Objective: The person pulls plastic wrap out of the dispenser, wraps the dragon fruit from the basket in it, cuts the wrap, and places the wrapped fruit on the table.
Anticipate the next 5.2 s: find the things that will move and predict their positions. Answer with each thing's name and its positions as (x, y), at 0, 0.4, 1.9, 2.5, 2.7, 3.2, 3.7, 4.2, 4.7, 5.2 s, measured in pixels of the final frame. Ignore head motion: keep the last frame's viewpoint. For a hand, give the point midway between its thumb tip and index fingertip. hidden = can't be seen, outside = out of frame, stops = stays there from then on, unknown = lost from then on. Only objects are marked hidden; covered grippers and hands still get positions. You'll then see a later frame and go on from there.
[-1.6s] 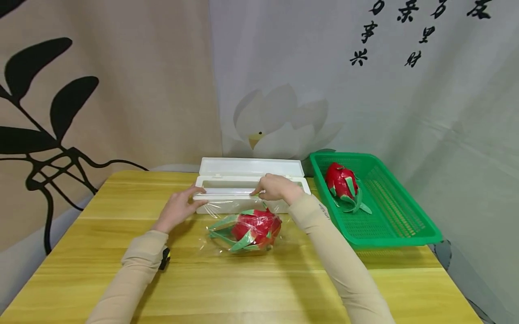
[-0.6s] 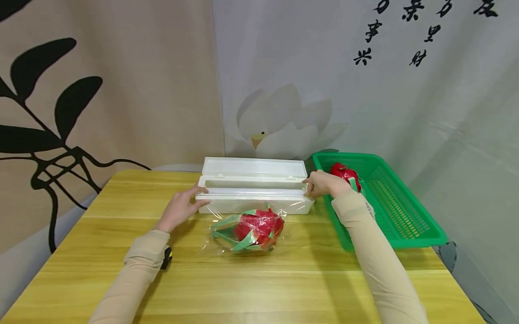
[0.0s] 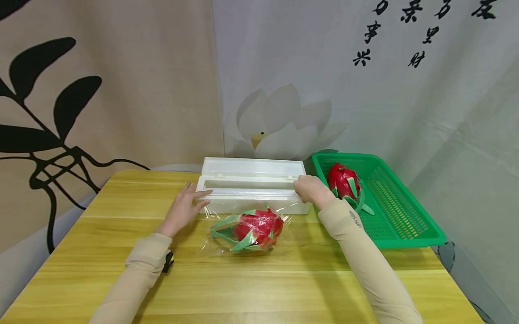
clear plastic wrap sheet: (248, 227) (248, 226) (251, 230) (252, 231) (251, 233) (252, 240) (253, 239) (252, 235) stops
left hand: (206, 196) (206, 201) (227, 230) (228, 223) (227, 222) (232, 231) (230, 242) (231, 235) (236, 235) (236, 235)
right hand: (300, 195) (301, 195) (276, 225) (278, 219) (278, 218) (274, 229) (274, 230) (277, 228) (276, 229) (276, 223)

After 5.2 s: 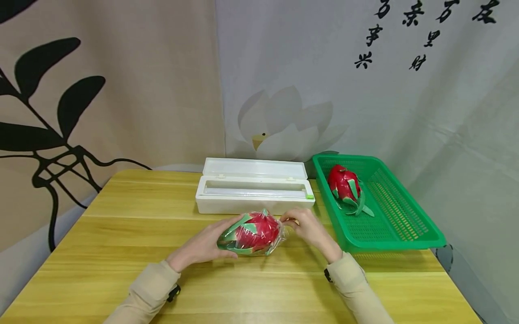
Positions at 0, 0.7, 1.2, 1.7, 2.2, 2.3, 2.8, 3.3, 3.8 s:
left hand: (237, 235) (237, 235) (215, 238) (210, 242) (213, 234) (215, 234) (224, 243) (228, 240) (227, 236)
right hand: (277, 223) (264, 227) (264, 230) (264, 230) (264, 230) (264, 229) (263, 228) (267, 225) (267, 224)

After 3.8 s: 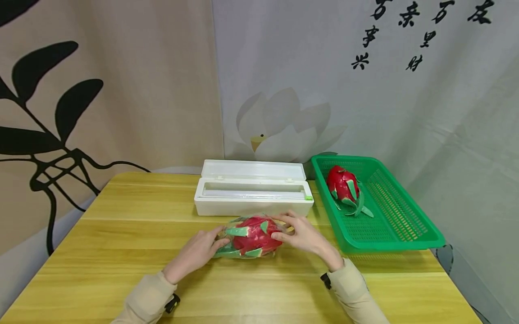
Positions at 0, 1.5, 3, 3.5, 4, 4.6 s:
red dragon fruit with green leaves: (251, 238) (249, 235) (250, 227) (256, 224) (256, 224) (246, 228)
clear plastic wrap sheet: (251, 238) (249, 235) (250, 227) (255, 224) (256, 224) (246, 228)
left hand: (225, 238) (229, 237) (242, 228) (258, 227) (258, 227) (246, 230)
right hand: (266, 226) (257, 229) (249, 223) (289, 202) (318, 207) (318, 208)

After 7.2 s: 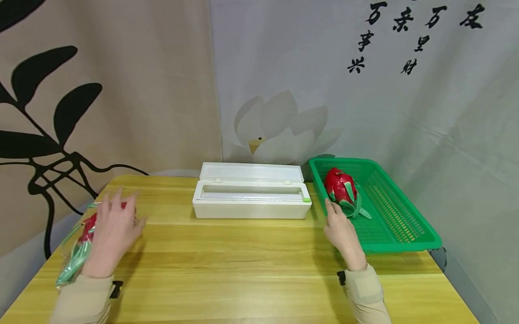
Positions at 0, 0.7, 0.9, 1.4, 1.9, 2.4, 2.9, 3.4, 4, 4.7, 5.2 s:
clear plastic wrap sheet: hidden (253, 195) (253, 195) (253, 194) (254, 193) (254, 191) (254, 189) (254, 187) (255, 184) (256, 181) (255, 180)
left hand: (140, 207) (208, 194) (209, 197) (210, 193) (212, 192) (212, 187) (211, 183) (209, 179) (209, 174) (210, 170) (208, 167)
right hand: (323, 207) (295, 196) (293, 198) (289, 194) (289, 192) (287, 186) (290, 182) (293, 178) (295, 173) (295, 169) (296, 166)

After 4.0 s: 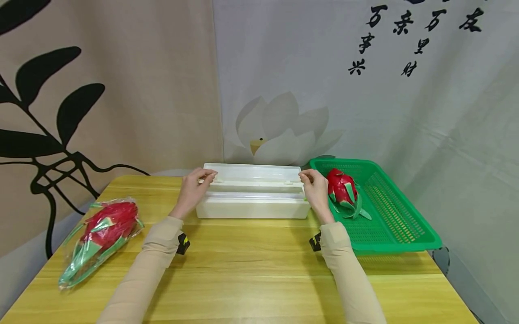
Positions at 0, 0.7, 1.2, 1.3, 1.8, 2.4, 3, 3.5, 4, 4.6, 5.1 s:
clear plastic wrap sheet: (256, 184) (257, 182) (257, 180) (257, 180) (257, 178) (257, 176) (257, 174) (258, 172) (258, 169) (257, 164) (253, 156)
left hand: (211, 174) (212, 170) (209, 167) (209, 166) (208, 162) (206, 157) (207, 153) (207, 150) (206, 144) (201, 133) (199, 121)
right hand: (296, 174) (296, 169) (297, 166) (298, 165) (301, 162) (303, 156) (304, 152) (306, 148) (308, 141) (310, 131) (310, 121)

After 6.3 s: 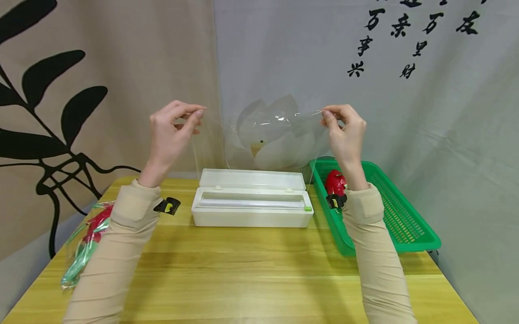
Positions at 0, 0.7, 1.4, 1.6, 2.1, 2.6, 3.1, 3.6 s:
clear plastic wrap sheet: (257, 154) (258, 150) (258, 141) (256, 140) (255, 136) (261, 151) (259, 231) (255, 268)
left hand: (199, 111) (195, 101) (193, 89) (191, 86) (189, 81) (182, 122) (192, 260) unknown
right hand: (318, 110) (322, 101) (326, 89) (325, 86) (327, 82) (344, 120) (324, 254) outside

